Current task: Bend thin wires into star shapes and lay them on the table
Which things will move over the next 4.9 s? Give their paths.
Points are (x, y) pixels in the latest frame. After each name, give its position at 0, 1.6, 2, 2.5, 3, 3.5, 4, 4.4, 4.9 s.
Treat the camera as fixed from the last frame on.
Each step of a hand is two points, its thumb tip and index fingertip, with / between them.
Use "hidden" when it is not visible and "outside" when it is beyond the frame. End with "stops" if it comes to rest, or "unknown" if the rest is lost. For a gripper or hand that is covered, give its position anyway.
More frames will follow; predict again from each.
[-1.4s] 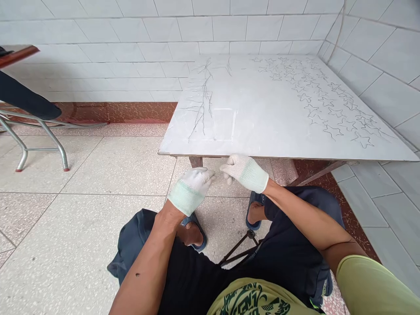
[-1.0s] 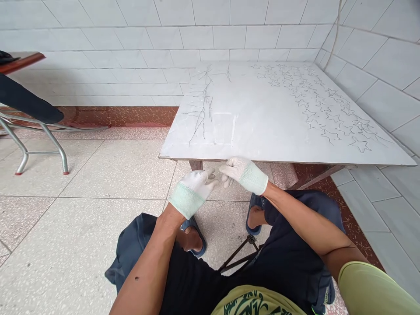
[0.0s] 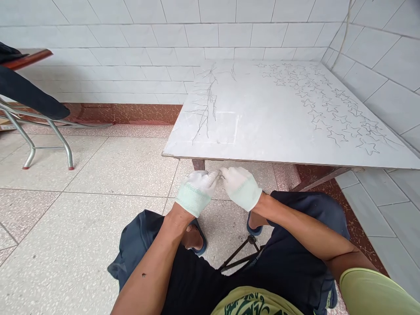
thin metal wire: (220, 173) (217, 182) (217, 180) (218, 175) stops
left hand: (214, 176)/(215, 175) (217, 177)/(210, 190) (214, 177)/(212, 188) (216, 173)/(212, 187) (212, 170)/(206, 184) (219, 175)/(213, 186) (212, 167)/(221, 186) (212, 170)/(225, 181) (209, 170)/(214, 183)
right hand: (224, 176)/(220, 175) (221, 182)/(219, 190) (219, 181)/(222, 189) (222, 175)/(214, 173) (227, 182)/(223, 184) (228, 180)/(223, 182) (227, 179)/(222, 179) (226, 181)/(221, 179) (225, 176)/(218, 172)

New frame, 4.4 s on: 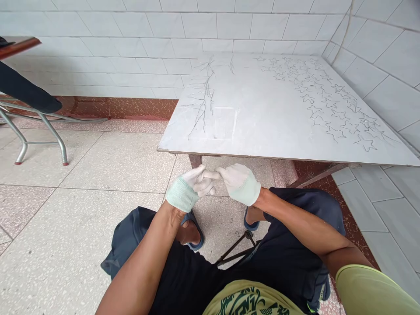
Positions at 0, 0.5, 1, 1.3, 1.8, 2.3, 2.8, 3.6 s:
thin metal wire: (214, 171) (212, 171) (211, 170) (210, 171) (207, 181) (197, 178) (193, 175) (192, 177)
left hand: (208, 165)/(221, 177) (205, 165)/(210, 179) (204, 161)/(200, 182) (206, 162)/(206, 181) (202, 168)/(201, 185) (194, 167)/(197, 186) (192, 166)/(194, 184) (194, 170)/(195, 189)
right hand: (223, 177)/(217, 175) (222, 172)/(215, 168) (221, 174)/(220, 176) (216, 171)/(225, 175) (214, 186)/(221, 195) (221, 188)/(233, 195) (229, 177)/(233, 199) (232, 180)/(235, 197)

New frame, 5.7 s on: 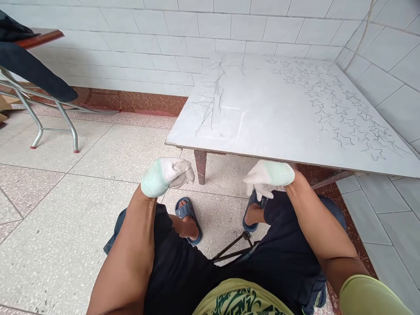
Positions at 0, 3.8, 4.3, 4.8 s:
thin metal wire: hidden (265, 94) (255, 139) (257, 149)
right hand: (236, 184)/(247, 197) (264, 92)/(268, 89) (253, 153)/(256, 156) (263, 150)/(260, 155)

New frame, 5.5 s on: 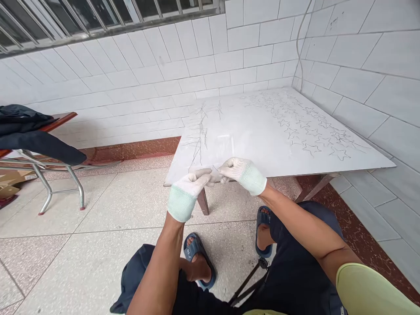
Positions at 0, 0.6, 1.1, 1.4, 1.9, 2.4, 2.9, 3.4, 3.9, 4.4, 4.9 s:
thin metal wire: (215, 171) (215, 175) (216, 181) (218, 178) (218, 184) (214, 181) (216, 182) (216, 182) (218, 185) (215, 182) (215, 182)
left hand: (211, 174)/(212, 173) (210, 176)/(210, 180) (216, 182)/(214, 189) (211, 184)/(212, 183) (218, 193)/(221, 192) (203, 177)/(207, 177) (209, 186)/(209, 188) (200, 192)/(207, 187) (214, 190)/(211, 195) (206, 195)/(211, 198) (198, 199)/(196, 179)
right hand: (216, 169)/(220, 173) (215, 173)/(219, 178) (216, 178)/(219, 184) (216, 175)/(214, 182) (207, 198)/(213, 196) (225, 181)/(223, 183) (222, 184)/(220, 185) (228, 181)/(226, 185) (222, 187)/(220, 188) (223, 184)/(222, 186) (226, 176)/(226, 180)

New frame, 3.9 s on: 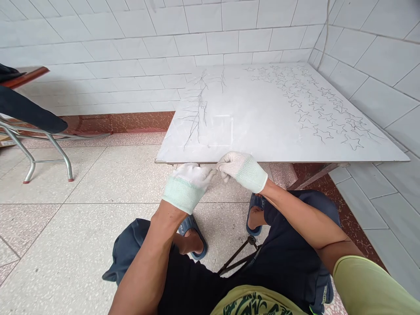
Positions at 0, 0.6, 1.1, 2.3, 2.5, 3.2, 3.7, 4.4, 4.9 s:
left hand: (211, 172)/(207, 177) (201, 177)/(207, 180) (193, 180)/(191, 159) (203, 173)/(207, 167) (212, 173)/(218, 182) (206, 170)/(211, 171) unknown
right hand: (220, 169)/(218, 170) (221, 166)/(221, 168) (226, 158)/(226, 162) (223, 165)/(221, 169) (217, 169)/(216, 173) (215, 173)/(217, 175) (213, 170)/(217, 172) (223, 178)/(217, 175) (218, 174)/(215, 171)

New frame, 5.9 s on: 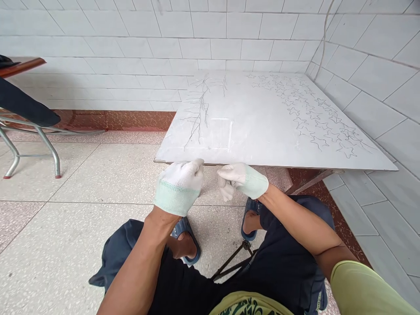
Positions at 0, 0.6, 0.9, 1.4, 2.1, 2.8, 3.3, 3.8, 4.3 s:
thin metal wire: (209, 167) (209, 165) (205, 166) (202, 164) (187, 159) (204, 170) (200, 169) (196, 168) (201, 166)
left hand: (195, 165)/(200, 163) (192, 164)/(196, 164) (187, 162)/(191, 162) (183, 161)/(189, 161) (172, 157)/(177, 156) (186, 167)/(188, 173) (182, 162)/(184, 169) (179, 163)/(185, 164) (182, 165)/(187, 168)
right hand: (212, 173)/(223, 188) (218, 170)/(231, 191) (216, 173)/(237, 186) (217, 174)/(239, 188) unknown

